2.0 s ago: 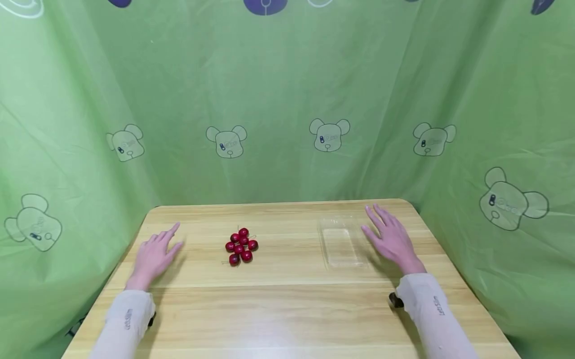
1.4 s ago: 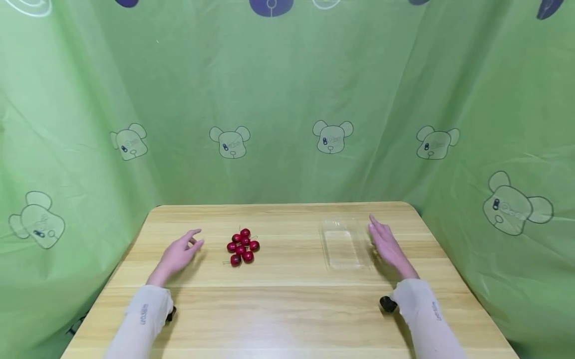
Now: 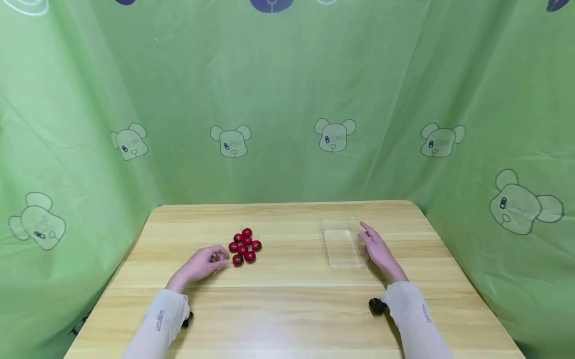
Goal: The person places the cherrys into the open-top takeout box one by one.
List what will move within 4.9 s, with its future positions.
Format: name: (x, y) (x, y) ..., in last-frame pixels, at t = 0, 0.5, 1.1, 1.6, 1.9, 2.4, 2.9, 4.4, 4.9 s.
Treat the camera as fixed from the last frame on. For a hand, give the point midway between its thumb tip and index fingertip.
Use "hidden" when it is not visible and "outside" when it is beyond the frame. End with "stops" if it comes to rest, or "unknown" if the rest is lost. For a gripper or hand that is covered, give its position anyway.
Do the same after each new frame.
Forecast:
red cherry with stem: (238, 259) (237, 260) (236, 261) (235, 259) (237, 252) (251, 242) (269, 233) (310, 222) (313, 224)
clear plastic takeout box: (343, 244) (338, 243) (338, 244) (337, 245) (336, 245) (335, 244) (333, 245) (328, 247) (329, 247)
left hand: (244, 258) (244, 259) (242, 258) (242, 256) (245, 250) (257, 240) (275, 232) (315, 220) (319, 219)
right hand: (374, 223) (371, 225) (371, 227) (370, 227) (370, 227) (369, 227) (366, 227) (361, 229) (360, 229)

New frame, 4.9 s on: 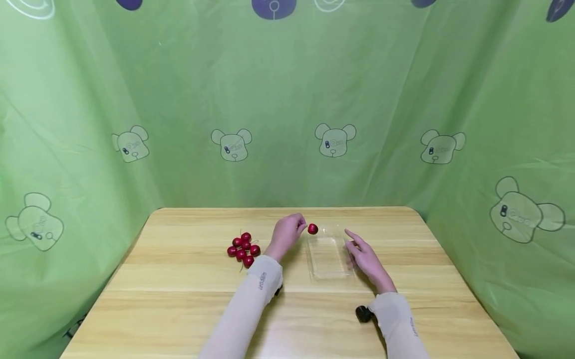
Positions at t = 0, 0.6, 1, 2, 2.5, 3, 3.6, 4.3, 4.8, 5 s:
left hand: (319, 224) (320, 225) (322, 227) (322, 228) (323, 228) (315, 224) (266, 218) (256, 233) (253, 236) (252, 237)

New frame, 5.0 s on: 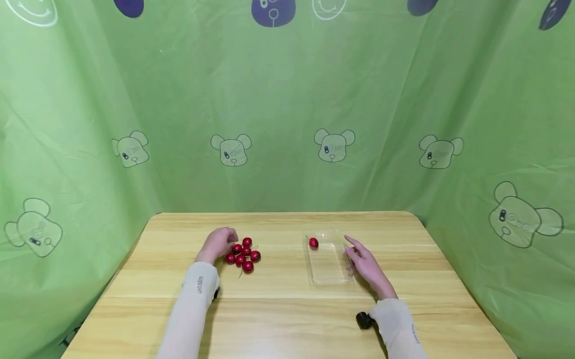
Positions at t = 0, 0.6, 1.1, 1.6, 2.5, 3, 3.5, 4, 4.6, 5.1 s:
red cherry with stem: (247, 242) (247, 240) (244, 235) (244, 235) (244, 231) (250, 230) (260, 226) (269, 226) (284, 230) (293, 233)
left hand: (252, 242) (250, 243) (250, 244) (249, 243) (251, 234) (255, 225) (263, 222) (272, 222) (287, 224) (296, 227)

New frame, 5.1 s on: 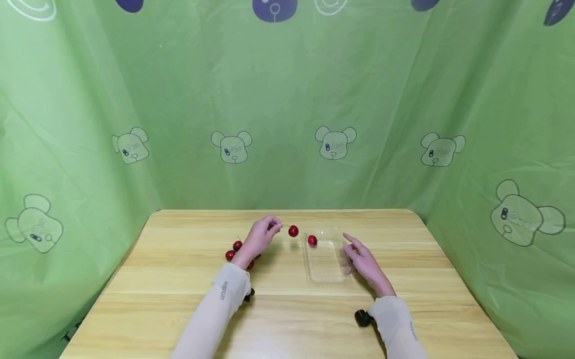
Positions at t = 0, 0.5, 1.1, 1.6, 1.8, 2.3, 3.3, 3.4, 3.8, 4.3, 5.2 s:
red cherry with stem: (293, 230) (301, 235) (309, 241) (310, 244) stops
left hand: (296, 225) (303, 229) (311, 235) (316, 237) (317, 238) (317, 238) (313, 237) (310, 235) (289, 230) (263, 240) (255, 266)

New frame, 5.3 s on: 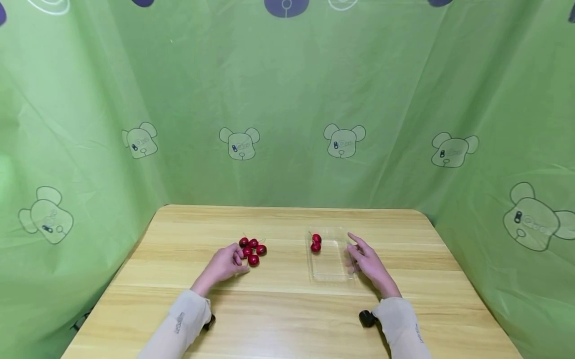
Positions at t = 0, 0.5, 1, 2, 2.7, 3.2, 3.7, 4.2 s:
red cherry with stem: (247, 253) (247, 251) (250, 252) (255, 240) (268, 241) (278, 241) (290, 243) (303, 247)
left hand: (261, 263) (257, 260) (255, 256) (259, 243) (271, 243) (281, 242) (291, 243) (305, 247)

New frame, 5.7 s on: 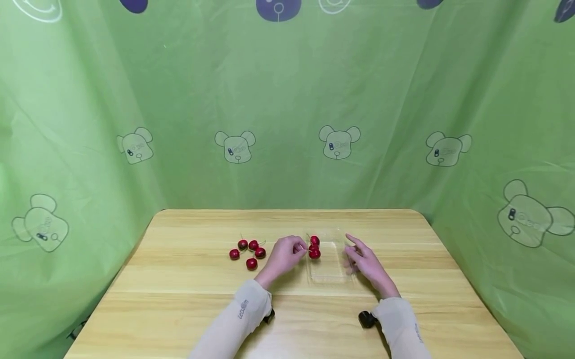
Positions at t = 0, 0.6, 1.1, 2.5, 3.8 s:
left hand: (321, 249) (321, 249) (321, 249) (262, 244) (257, 252)

